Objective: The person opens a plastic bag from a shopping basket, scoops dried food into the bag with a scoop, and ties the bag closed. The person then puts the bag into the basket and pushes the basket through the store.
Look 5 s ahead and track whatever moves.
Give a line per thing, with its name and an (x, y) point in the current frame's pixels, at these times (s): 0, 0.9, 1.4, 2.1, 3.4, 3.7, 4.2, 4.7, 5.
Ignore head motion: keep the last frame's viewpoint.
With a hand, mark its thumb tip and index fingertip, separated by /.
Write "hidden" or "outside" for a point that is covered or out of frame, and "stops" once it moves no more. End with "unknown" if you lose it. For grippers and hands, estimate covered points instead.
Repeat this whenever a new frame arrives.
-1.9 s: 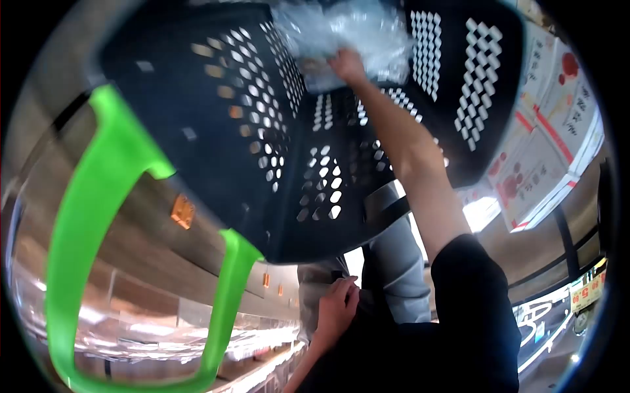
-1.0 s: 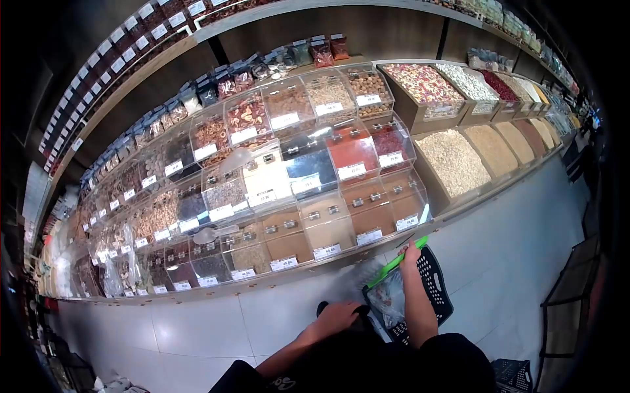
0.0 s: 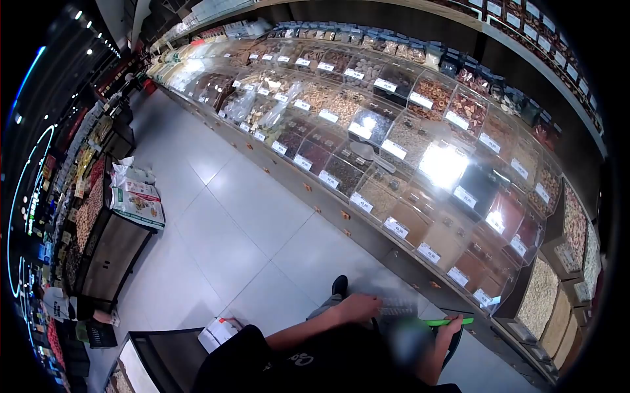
black shopping basket with green handle: (423, 339) (420, 319) (412, 318) (411, 316) (437, 344) (446, 355) (470, 374) (482, 381) (488, 384)
clear plastic bag of dried food: hidden hidden hidden (414, 335) (463, 357) (480, 363) (508, 361) (517, 378) (521, 386)
left hand: (374, 313)/(375, 307) (278, 278)/(279, 273) (272, 282)/(275, 274) (382, 308)/(396, 311) (446, 339)/(448, 338) (464, 354)/(465, 352) (491, 377)/(491, 376) (504, 387)/(505, 386) (509, 392)/(510, 391)
right hand: (461, 313)/(457, 317) (417, 308)/(411, 313) (379, 301)/(378, 306) (379, 301)/(380, 298) (440, 350)/(438, 352) (460, 361)/(457, 364) (487, 382)/(485, 385) (503, 392)/outside outside

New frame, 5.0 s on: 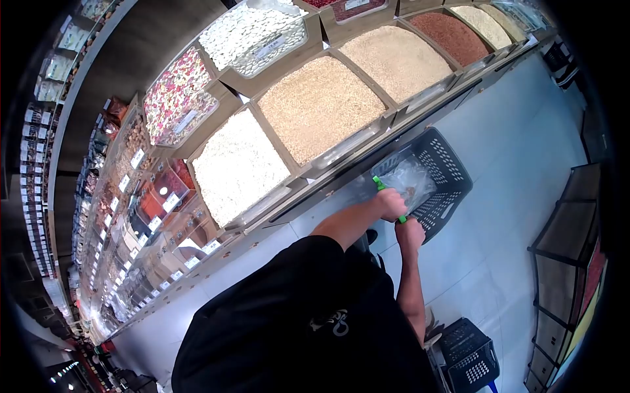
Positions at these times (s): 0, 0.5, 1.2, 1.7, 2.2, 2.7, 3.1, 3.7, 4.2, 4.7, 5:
black shopping basket with green handle: (423, 182) (453, 161) (516, 141) (535, 159) (551, 207) (545, 246) (544, 267) (508, 322) (477, 354) (436, 387) outside
clear plastic bag of dried food: (408, 182) (441, 160) (512, 143) (534, 166) (549, 210) (545, 245) (544, 265) (512, 317) (482, 350) (443, 383) outside
left hand: (393, 216)/(391, 213) (423, 185)/(423, 181) (485, 137)/(484, 135) (514, 123)/(515, 122) (556, 157)/(557, 157) (562, 217)/(562, 218) (559, 251)/(558, 252) (524, 305)/(524, 304) (496, 337)/(496, 336) (453, 374)/(453, 373) (424, 391)/(424, 390)
right hand: (402, 220)/(406, 224) (429, 189)/(434, 196) (494, 150)/(492, 154) (517, 131)/(515, 134) (560, 158)/(556, 159) (564, 214)/(561, 211) (561, 247)/(558, 244) (524, 303)/(523, 302) (495, 336)/(493, 335) (449, 373)/(448, 374) (420, 389)/(418, 390)

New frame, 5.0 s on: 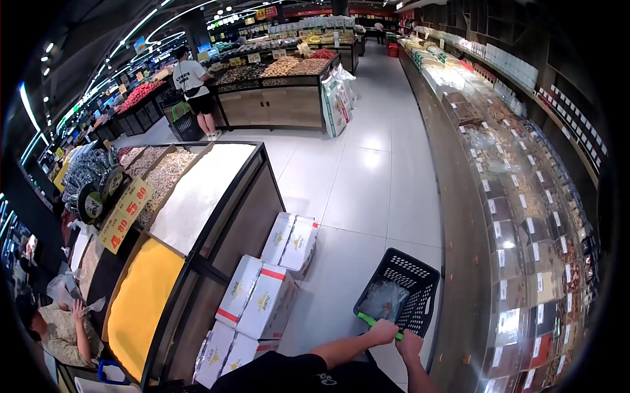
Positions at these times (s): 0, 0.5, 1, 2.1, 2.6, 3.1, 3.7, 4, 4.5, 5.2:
black shopping basket with green handle: (399, 293) (418, 210) (424, 159) (420, 100) (421, 88) (418, 79) (413, 67) (412, 62) (410, 56) (408, 49)
clear plastic bag of dried food: (385, 300) (409, 219) (415, 165) (415, 103) (420, 91) (419, 81) (411, 69) (411, 64) (410, 58) (407, 50)
left hand: (392, 335)/(389, 334) (429, 248)/(427, 248) (435, 184)/(434, 185) (426, 112)/(425, 113) (423, 97)/(421, 98) (419, 87)/(417, 87) (415, 73)/(414, 73) (414, 68)/(413, 69) (412, 61)/(411, 62) (407, 53)/(406, 53)
right hand: (399, 337)/(404, 337) (437, 250)/(442, 249) (443, 189)/(446, 188) (432, 115)/(434, 115) (429, 100)/(430, 101) (425, 88)/(425, 89) (420, 75)/(421, 75) (419, 69)/(419, 70) (417, 63)/(418, 63) (411, 53)/(412, 54)

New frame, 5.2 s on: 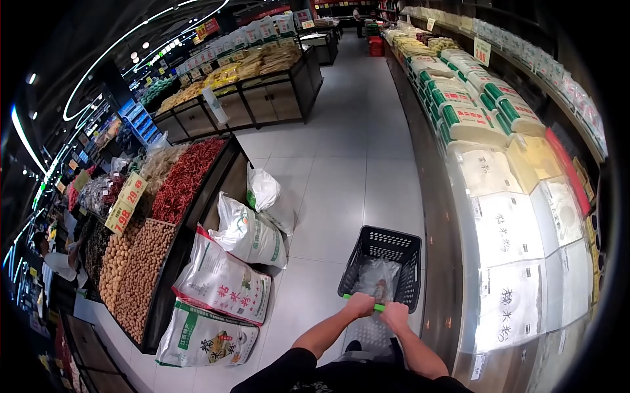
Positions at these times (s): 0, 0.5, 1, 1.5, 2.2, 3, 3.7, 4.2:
black shopping basket with green handle: (382, 267) (398, 217) (403, 184) (400, 150) (403, 121) (396, 96) (392, 79) (391, 72)
clear plastic bag of dried food: (377, 279) (398, 228) (404, 193) (398, 157) (402, 126) (397, 100) (392, 82) (393, 75)
left hand: (369, 309)/(366, 307) (386, 253)/(383, 252) (391, 216)/(387, 216) (399, 175)/(395, 176) (402, 140)/(399, 141) (395, 109)/(392, 110) (392, 89)/(390, 90) (390, 82)/(387, 83)
right hand: (384, 312)/(387, 309) (399, 254)/(402, 255) (404, 216)/(406, 216) (410, 177)/(412, 178) (411, 140)/(413, 141) (402, 108)/(404, 110) (398, 88)/(399, 90) (396, 79)/(397, 80)

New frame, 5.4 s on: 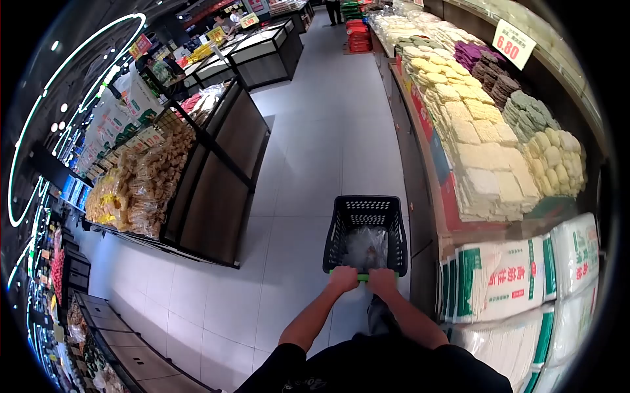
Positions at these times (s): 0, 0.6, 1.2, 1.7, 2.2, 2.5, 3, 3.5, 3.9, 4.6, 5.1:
black shopping basket with green handle: (366, 235) (375, 177) (325, 171) (289, 206) (267, 271) (256, 306) (238, 360) outside outside outside outside
clear plastic bag of dried food: (365, 248) (381, 184) (326, 180) (298, 209) (274, 270) (263, 302) (236, 349) (229, 392) outside outside outside
left hand: (355, 280)/(353, 278) (371, 219)/(368, 220) (378, 174)/(376, 181) (322, 166)/(325, 172) (277, 216)/(283, 221) (258, 252)/(265, 257) (261, 334)/(265, 336) (254, 386)/(258, 388) outside outside outside
right hand: (369, 282)/(372, 279) (383, 218)/(386, 218) (375, 159)/(374, 159) (312, 158)/(310, 158) (266, 213)/(264, 215) (248, 250)/(247, 252) (247, 327)/(244, 327) (244, 379)/(243, 378) outside outside outside

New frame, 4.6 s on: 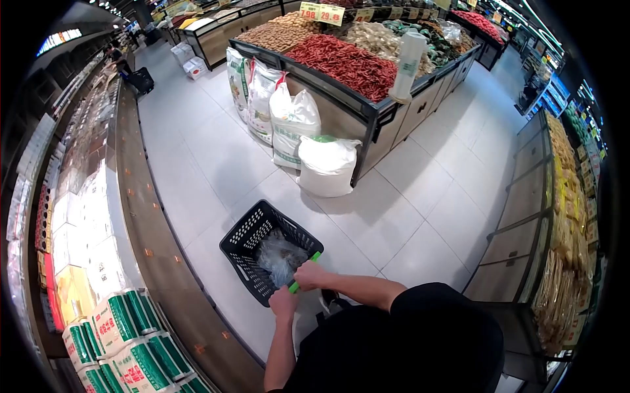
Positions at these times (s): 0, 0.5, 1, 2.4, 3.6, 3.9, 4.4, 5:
black shopping basket with green handle: (271, 252) (219, 201) (188, 164) (147, 121) (131, 109) (130, 106) (130, 100) (128, 99)
clear plastic bag of dried food: (281, 257) (226, 208) (190, 171) (147, 125) (131, 113) (130, 109) (131, 102) (129, 100)
left hand: (293, 292)/(287, 294) (238, 236)/(233, 239) (200, 190)/(198, 192) (151, 131)/(151, 133) (135, 113)/(135, 115) (133, 110)/(133, 112) (131, 106)/(131, 108) (128, 104)/(128, 106)
right hand: (304, 284)/(307, 280) (246, 227)/(248, 225) (208, 183)/(211, 181) (157, 125)/(160, 125) (140, 109)/(142, 109) (137, 107)/(139, 106) (135, 102)/(136, 102) (132, 101)/(134, 101)

